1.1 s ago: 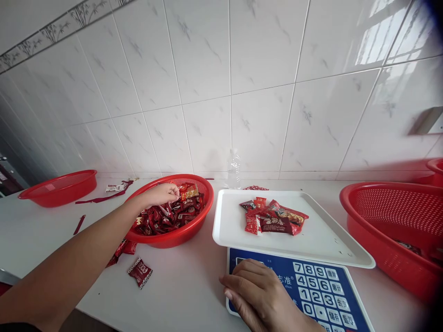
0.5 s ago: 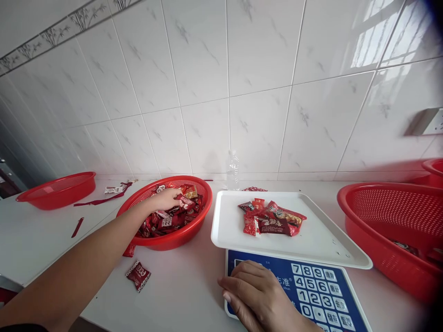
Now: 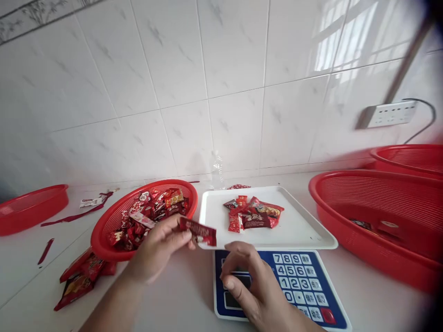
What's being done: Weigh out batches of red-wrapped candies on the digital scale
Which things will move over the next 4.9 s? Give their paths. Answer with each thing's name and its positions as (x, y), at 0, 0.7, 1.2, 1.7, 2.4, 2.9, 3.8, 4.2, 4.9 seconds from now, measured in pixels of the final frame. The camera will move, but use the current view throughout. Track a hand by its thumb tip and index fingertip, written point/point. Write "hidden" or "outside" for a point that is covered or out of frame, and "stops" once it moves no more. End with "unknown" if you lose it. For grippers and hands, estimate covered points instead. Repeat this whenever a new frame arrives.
dark red flat candy packet: (198, 231) (215, 266) (190, 235) (191, 238) (192, 241) (190, 241) (195, 243) stops
handful of assorted red-wrapped candies: (255, 215) (255, 215) (255, 215) (236, 214) (251, 215) (240, 213) (254, 219) (255, 217) (250, 215)
left hand: (192, 230)/(196, 231) (211, 269)/(213, 276) (187, 231)/(189, 233) (188, 233)/(192, 235) (188, 236)/(192, 238) (188, 238)/(192, 241) (191, 240)/(196, 242) (191, 241)/(197, 239) (193, 241)/(199, 244)
right hand: (225, 279)/(223, 254) (218, 295)/(227, 294) (256, 222)/(248, 214) (224, 225)/(225, 206) (251, 229)/(250, 198) (228, 225)/(225, 201) (231, 200)/(231, 200) (262, 212)/(258, 199) (255, 217)/(251, 198)

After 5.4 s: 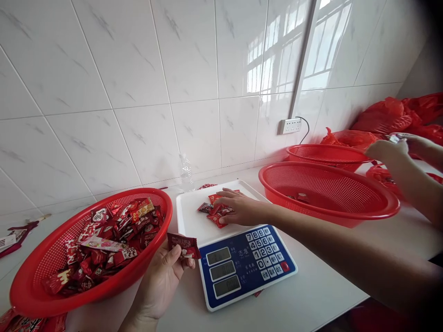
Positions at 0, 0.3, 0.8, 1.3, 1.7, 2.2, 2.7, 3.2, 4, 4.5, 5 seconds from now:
right hand: (219, 223)/(211, 207) (225, 228)/(214, 220) (224, 229)/(219, 220) (222, 215)/(222, 223) (215, 206)/(214, 207) (215, 218)/(205, 205) (220, 197)/(216, 197) (226, 193)/(224, 191) (211, 224)/(200, 207) (213, 225)/(203, 205) (209, 221)/(202, 203)

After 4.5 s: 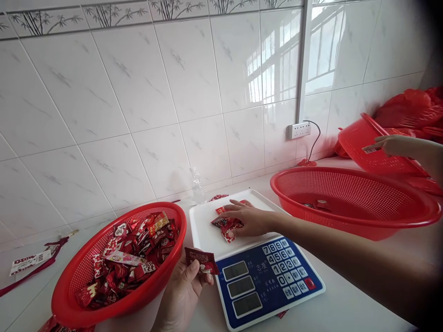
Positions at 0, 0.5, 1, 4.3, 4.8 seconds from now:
dark red flat candy packet: (201, 261) (202, 261) (204, 263) (255, 224) (255, 224)
maroon candy packet with white lettering: hidden hidden hidden (171, 241) (151, 267)
left hand: (199, 259)/(203, 259) (199, 259)/(203, 261) (199, 260)/(204, 261) (158, 245)/(166, 258) (154, 275)/(162, 264)
right hand: (228, 238)/(216, 218) (223, 234)/(215, 215) (238, 213)/(234, 205) unknown

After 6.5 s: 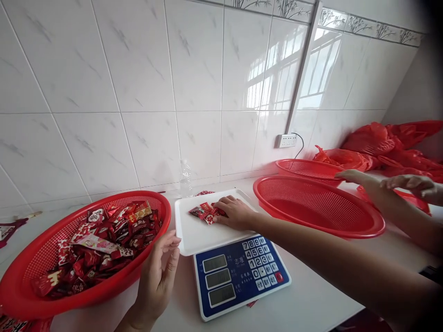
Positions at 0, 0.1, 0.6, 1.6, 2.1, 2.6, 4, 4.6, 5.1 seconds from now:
handful of assorted red-wrapped candies: (215, 214) (214, 212) (253, 181) hidden hidden hidden hidden hidden hidden
pair of small dark and red candies: (199, 210) (199, 210) (199, 210) (192, 212) (236, 202) hidden hidden hidden hidden
handful of dark red candy packets: hidden hidden hidden hidden hidden hidden hidden (140, 208) (200, 212)
left hand: (173, 250)/(174, 233) (173, 251)/(175, 235) (172, 252)/(175, 237) (171, 250)/(174, 236) (172, 251)/(177, 239) (175, 255)/(182, 244) (181, 266)/(184, 275) (179, 260)/(181, 272) (179, 255)/(183, 265)
right hand: (212, 219)/(211, 208) (214, 215)/(213, 208) (251, 180)/(254, 184) (190, 216)/(190, 208) (228, 197)/(228, 196) (242, 194)/(239, 189) (133, 248)/(131, 243) (133, 220)/(128, 209) (190, 204)/(186, 200)

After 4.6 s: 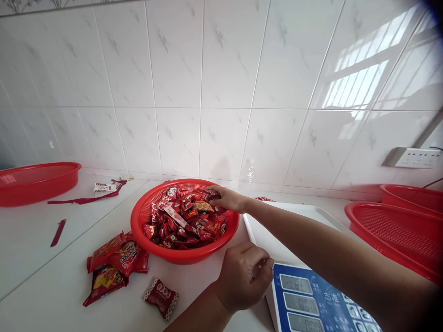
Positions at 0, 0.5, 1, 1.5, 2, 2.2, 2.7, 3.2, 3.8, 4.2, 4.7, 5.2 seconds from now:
handful of dark red candy packets: (213, 195) (281, 217) (299, 235) (299, 235) (298, 232) stops
few small bright red candies: hidden hidden hidden hidden hidden hidden hidden hidden (208, 201) (230, 195) (285, 206) (300, 218)
left hand: (270, 260)/(269, 273) (267, 255)/(269, 266) (266, 251)/(269, 261) (266, 252)/(268, 259) (267, 252)/(270, 261) (268, 253)/(269, 264) (273, 268)/(274, 279) (274, 270)/(278, 280) (271, 266)/(269, 277) (269, 261)/(270, 271) (268, 255)/(269, 267) (268, 254)/(270, 265)
right hand: (207, 203)/(202, 192) (270, 205)/(261, 199) (309, 223)/(298, 206) (319, 220)/(300, 198) (304, 241)/(286, 220) (283, 224)/(269, 209) (215, 244)/(204, 233) (202, 238)/(199, 232) (211, 214)/(201, 196) (224, 201)/(221, 198) (277, 211)/(277, 211) (299, 223)/(291, 218)

